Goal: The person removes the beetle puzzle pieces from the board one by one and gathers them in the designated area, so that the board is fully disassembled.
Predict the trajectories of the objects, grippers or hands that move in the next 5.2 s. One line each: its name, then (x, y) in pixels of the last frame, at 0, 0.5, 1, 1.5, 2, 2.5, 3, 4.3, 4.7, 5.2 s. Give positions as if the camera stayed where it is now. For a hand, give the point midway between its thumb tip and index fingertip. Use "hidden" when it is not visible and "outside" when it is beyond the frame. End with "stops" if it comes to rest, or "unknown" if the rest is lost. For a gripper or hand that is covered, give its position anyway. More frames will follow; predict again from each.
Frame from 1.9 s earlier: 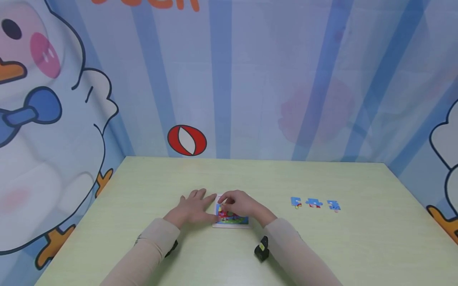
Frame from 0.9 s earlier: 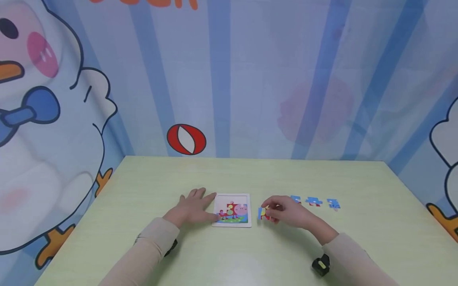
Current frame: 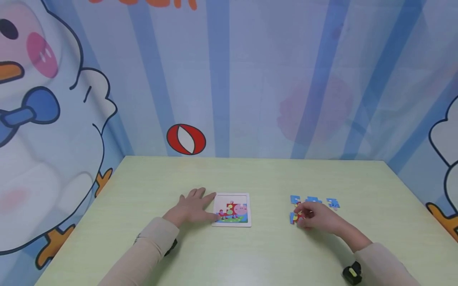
right hand: (290, 213) (293, 214) (292, 213) (278, 201) (251, 195) (234, 198) (230, 202) stops

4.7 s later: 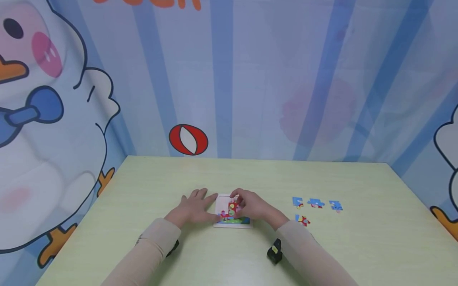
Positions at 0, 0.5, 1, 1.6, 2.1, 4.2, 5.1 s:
red and yellow puzzle piece: (233, 207) (234, 207) (234, 207) (234, 207) (238, 204) (321, 223) (320, 222)
right hand: (231, 203) (231, 203) (232, 201) (233, 202) (237, 200) (312, 217) (311, 214)

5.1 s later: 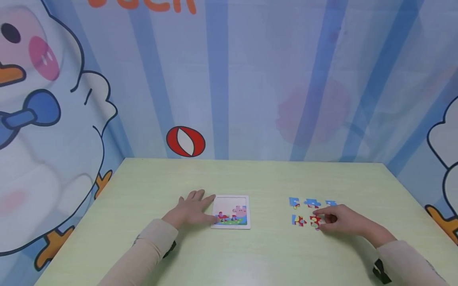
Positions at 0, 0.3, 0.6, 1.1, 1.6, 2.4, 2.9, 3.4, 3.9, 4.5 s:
right hand: (307, 214) (305, 207) (289, 196) (255, 192) (238, 198) (236, 207) (236, 208) (236, 206) (239, 204) (242, 202)

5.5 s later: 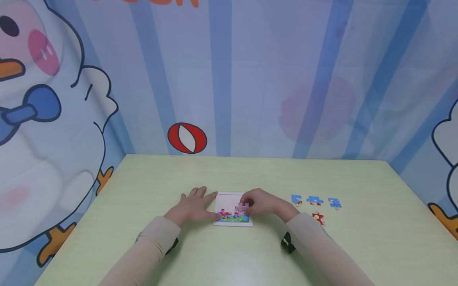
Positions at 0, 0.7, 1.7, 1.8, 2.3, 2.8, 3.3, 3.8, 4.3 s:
pink puzzle piece: (242, 208) (242, 208) (281, 202) (287, 203) (319, 213) (339, 213) (342, 218) (339, 219) (338, 220)
right hand: (241, 204) (243, 206) (276, 200) (283, 201) (310, 207) (330, 206) (332, 209) stops

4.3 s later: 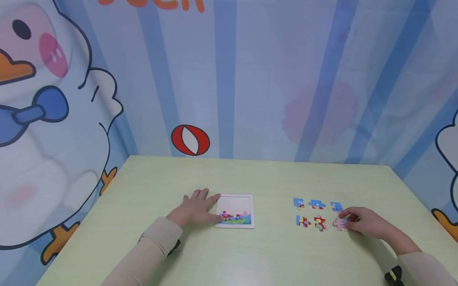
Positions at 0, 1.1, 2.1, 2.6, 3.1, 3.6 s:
right hand: (333, 214) (308, 195) (244, 198) (228, 205) (224, 210) (224, 212)

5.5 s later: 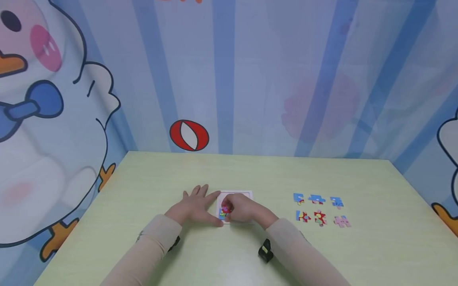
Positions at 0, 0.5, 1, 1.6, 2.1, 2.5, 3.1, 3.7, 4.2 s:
blue, green and magenta corner puzzle piece: (225, 213) (224, 213) (225, 212) (230, 209) (256, 214) (279, 226) (301, 237) (306, 239) (306, 239)
right hand: (225, 208) (225, 207) (224, 203) (230, 200) (253, 205) (273, 215) (293, 226) (297, 229) (298, 228)

